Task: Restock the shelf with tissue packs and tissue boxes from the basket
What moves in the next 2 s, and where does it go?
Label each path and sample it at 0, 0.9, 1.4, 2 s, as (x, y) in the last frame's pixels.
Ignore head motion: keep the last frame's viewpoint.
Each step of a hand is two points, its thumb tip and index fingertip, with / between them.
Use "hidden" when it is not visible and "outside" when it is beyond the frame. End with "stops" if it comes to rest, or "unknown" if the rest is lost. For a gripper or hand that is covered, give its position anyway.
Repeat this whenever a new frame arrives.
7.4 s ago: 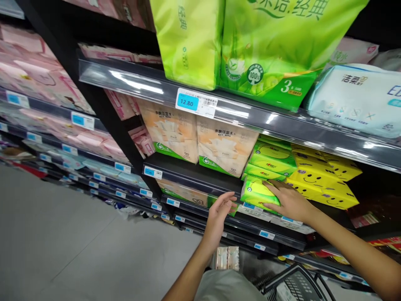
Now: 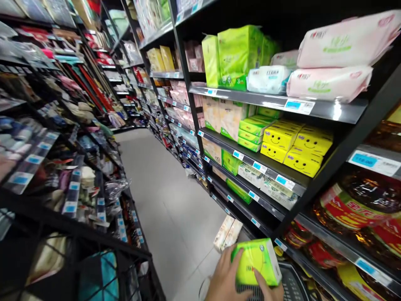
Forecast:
green and yellow tissue pack: (256, 263) (205, 162) (198, 152) (230, 153)
left hand: (242, 294)/(241, 250) (192, 159)/(199, 158) (192, 150)/(203, 159) (235, 159)/(238, 164)

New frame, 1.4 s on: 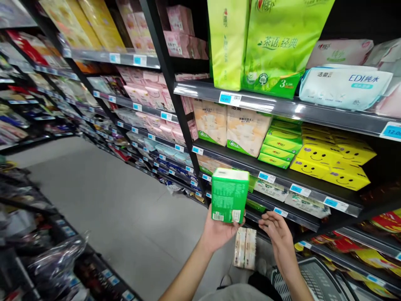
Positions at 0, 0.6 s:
green and yellow tissue pack: (229, 196) (281, 191)
left hand: (222, 199)/(237, 203) (286, 196)/(294, 203)
right hand: (269, 223)/(267, 214) (302, 205)/(291, 182)

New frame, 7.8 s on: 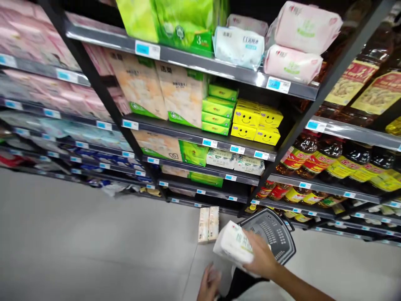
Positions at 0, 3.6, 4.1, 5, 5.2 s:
white tissue pack: (237, 245) (241, 159) hidden hidden hidden
floral tissue box: hidden (190, 180) (181, 181) (214, 175) (226, 177)
left hand: (223, 263)/(218, 256) (180, 177)/(185, 179) (170, 179)/(177, 179) (210, 170)/(212, 174) (224, 171)/(224, 175)
right hand: (246, 265)/(240, 230) (234, 151)/(233, 151) unknown

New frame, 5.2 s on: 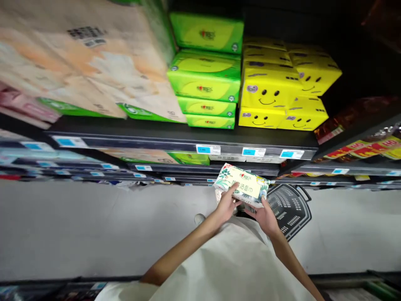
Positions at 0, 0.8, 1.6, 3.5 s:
floral tissue box: (242, 186) (281, 172) (274, 166) hidden
left hand: (239, 183)/(239, 182) (268, 163)/(266, 165) (261, 160)/(265, 159) (263, 141)/(266, 144)
right hand: (261, 196)/(256, 189) (291, 182)/(291, 175) (294, 168)/(287, 167) (274, 188)/(269, 189)

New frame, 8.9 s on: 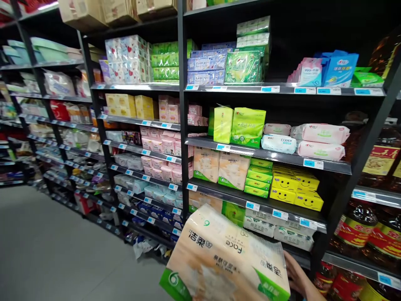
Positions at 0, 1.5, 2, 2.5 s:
beige Face tissue multipack: (227, 261) hidden (170, 217) (167, 222)

